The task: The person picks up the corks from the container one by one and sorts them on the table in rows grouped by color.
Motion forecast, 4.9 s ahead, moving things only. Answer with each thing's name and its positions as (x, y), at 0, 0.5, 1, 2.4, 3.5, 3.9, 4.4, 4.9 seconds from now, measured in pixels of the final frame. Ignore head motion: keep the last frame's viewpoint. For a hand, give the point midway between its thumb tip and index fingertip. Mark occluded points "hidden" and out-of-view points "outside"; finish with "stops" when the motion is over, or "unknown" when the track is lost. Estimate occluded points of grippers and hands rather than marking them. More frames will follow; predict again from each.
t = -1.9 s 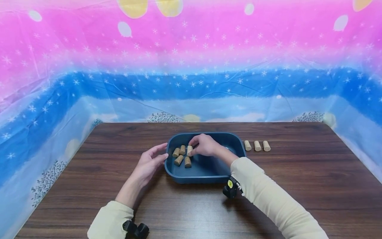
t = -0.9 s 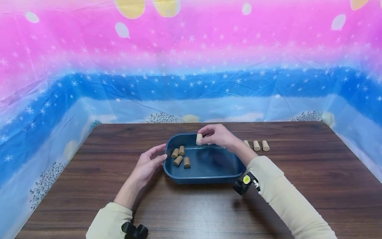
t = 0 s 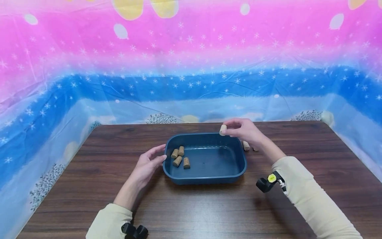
light beige cork: (223, 130) (239, 129) (254, 131) (274, 144) stops
right hand: (217, 128) (234, 127) (248, 128) (266, 141) (266, 142) (267, 142) (268, 139) (248, 131)

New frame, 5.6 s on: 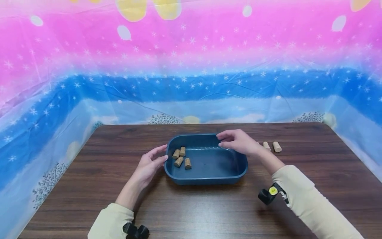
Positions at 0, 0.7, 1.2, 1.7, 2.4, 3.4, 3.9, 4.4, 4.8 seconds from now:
brown cork: (187, 163) (187, 163) (187, 163) (188, 163) (189, 154) (224, 139) (237, 141) (245, 144) (249, 152)
right hand: (214, 140) (189, 150) (183, 159) (183, 161) (185, 152) (218, 138) (231, 139) (239, 142) (243, 150)

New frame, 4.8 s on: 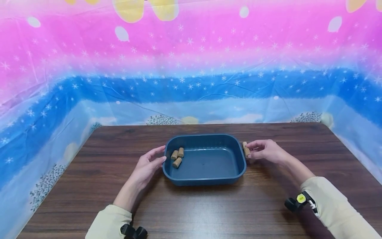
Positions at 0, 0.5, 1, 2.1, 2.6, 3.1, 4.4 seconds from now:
brown cork: (247, 152) (249, 160) stops
right hand: (241, 150) (242, 157) (242, 159) (242, 159) (246, 148) (224, 137) (174, 159)

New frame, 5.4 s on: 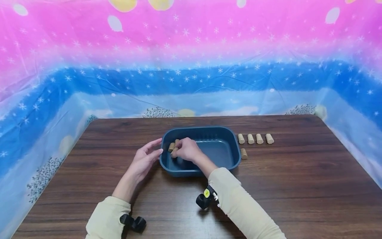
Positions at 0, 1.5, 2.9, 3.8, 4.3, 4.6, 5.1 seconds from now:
brown cork: (175, 153) (199, 141) (243, 138) (254, 152) stops
right hand: (169, 152) (194, 141) (237, 135) (247, 148) (247, 150) stops

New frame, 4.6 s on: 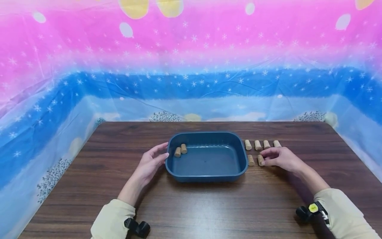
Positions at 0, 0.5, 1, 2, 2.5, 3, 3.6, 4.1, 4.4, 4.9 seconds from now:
right hand: (254, 157) (254, 157) (254, 156) (236, 141) (204, 137) (186, 140) (180, 146) (179, 152) stops

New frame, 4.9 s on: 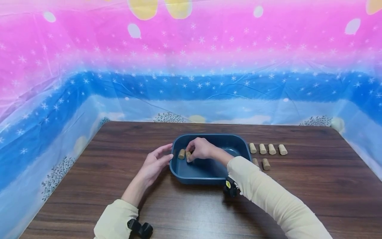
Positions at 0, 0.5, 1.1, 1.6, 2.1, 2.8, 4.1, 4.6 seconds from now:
brown cork: (189, 157) (188, 152) (196, 142) (205, 142) (217, 141) (238, 141) (274, 158) (277, 164)
right hand: (183, 155) (183, 149) (191, 141) (200, 140) (211, 140) (231, 139) (264, 154) (267, 159)

